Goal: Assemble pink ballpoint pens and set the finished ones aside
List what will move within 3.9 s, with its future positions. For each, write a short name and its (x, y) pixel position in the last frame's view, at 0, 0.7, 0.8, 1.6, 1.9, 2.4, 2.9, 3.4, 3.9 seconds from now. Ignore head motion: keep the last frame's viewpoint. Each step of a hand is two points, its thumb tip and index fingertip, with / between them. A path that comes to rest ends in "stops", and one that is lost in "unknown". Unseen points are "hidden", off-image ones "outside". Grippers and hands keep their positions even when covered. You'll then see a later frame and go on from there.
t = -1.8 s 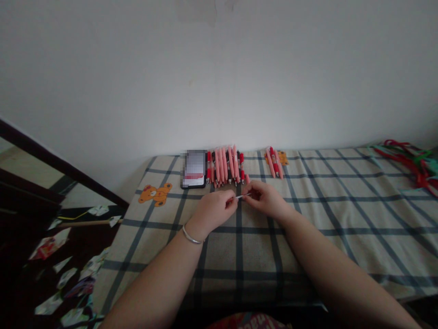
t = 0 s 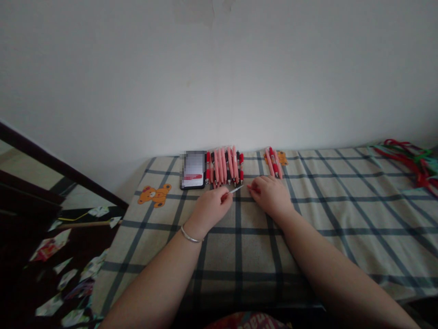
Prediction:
pink pen tip section: (249, 187) (250, 186) (250, 186) (249, 188) (246, 192) (241, 196) stops
left hand: (231, 194)/(227, 203) (230, 195)/(227, 202) (230, 195)/(227, 202) (232, 196)/(227, 203) (232, 197)/(227, 204) (233, 200)/(234, 195) stops
right hand: (250, 187)/(254, 190) (247, 190)/(246, 188) (247, 189)/(246, 188) (248, 191)/(243, 189) (248, 193)/(241, 192) (243, 197)/(236, 197) (246, 199)/(241, 195) (243, 196)/(240, 197) (248, 195)/(242, 188)

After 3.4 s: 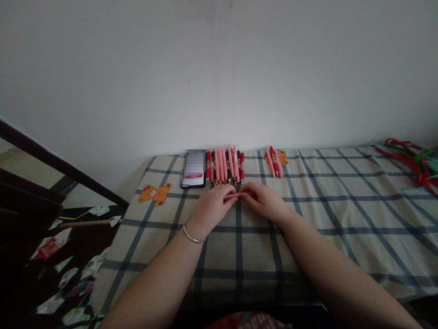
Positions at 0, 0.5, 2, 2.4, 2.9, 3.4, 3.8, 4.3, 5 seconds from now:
right hand: (244, 195)/(240, 196) (248, 194)/(243, 187) (248, 190)/(244, 190) (247, 188)/(244, 192) (247, 192)/(244, 188) (246, 190)/(245, 194) (245, 192)/(242, 190) (244, 193)/(243, 192) (244, 193)/(243, 194)

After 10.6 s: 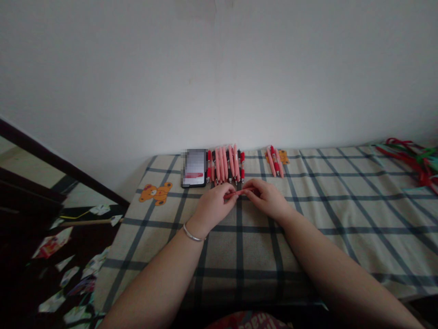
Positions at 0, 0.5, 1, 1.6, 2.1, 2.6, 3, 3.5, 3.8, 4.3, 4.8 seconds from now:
right hand: (245, 191)/(244, 192) (246, 190)/(247, 195) (245, 190)/(243, 191) (246, 191)/(246, 194) (246, 190)/(249, 198) (245, 191)/(245, 194) (245, 191)/(248, 196) (246, 191)/(250, 199) (245, 190)/(252, 200) (245, 191)/(246, 196) (245, 191)/(249, 200)

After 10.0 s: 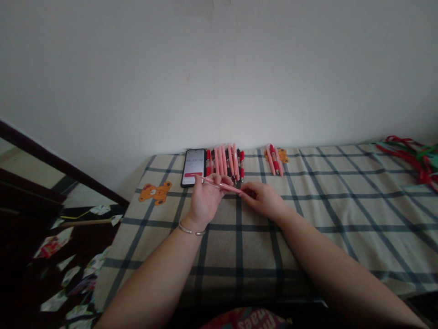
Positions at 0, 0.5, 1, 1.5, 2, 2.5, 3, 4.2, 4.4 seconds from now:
left hand: (198, 171)/(217, 187) (208, 175)/(213, 190) (208, 177)/(214, 192) (213, 180)/(214, 191) (210, 178)/(213, 192) (209, 179)/(212, 192) (207, 176)/(212, 191) (211, 178)/(214, 191) (211, 177)/(214, 191)

